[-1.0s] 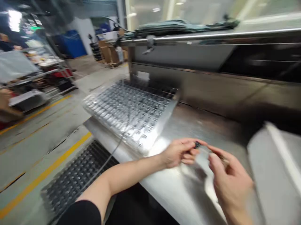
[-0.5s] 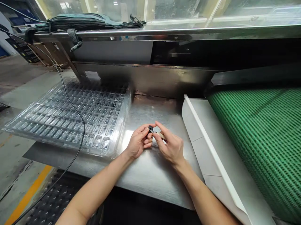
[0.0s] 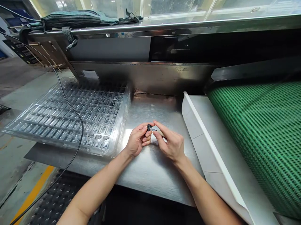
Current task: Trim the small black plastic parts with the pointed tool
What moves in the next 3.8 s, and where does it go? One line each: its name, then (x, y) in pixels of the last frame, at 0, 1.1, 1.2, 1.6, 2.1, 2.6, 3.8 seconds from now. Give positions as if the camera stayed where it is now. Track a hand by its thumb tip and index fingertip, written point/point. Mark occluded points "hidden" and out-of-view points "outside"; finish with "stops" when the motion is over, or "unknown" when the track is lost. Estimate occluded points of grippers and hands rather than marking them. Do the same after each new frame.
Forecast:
small black plastic part: (149, 127) (149, 127) (148, 127) (146, 135) (178, 151) hidden hidden
pointed metal trimming tool: (158, 133) (161, 131) (162, 129) (177, 127) (198, 131) (175, 128) (180, 127)
left hand: (148, 126)/(153, 125) (148, 126)/(154, 124) (147, 126)/(153, 124) (151, 127)/(152, 131) (163, 145)/(169, 142) (167, 156)/(173, 153) (148, 128)/(151, 124)
right hand: (155, 132)/(155, 122) (157, 130)/(158, 120) (159, 129)/(160, 119) (179, 128)/(174, 119) (205, 130)/(191, 120) (177, 130)/(172, 121) (183, 129)/(174, 121)

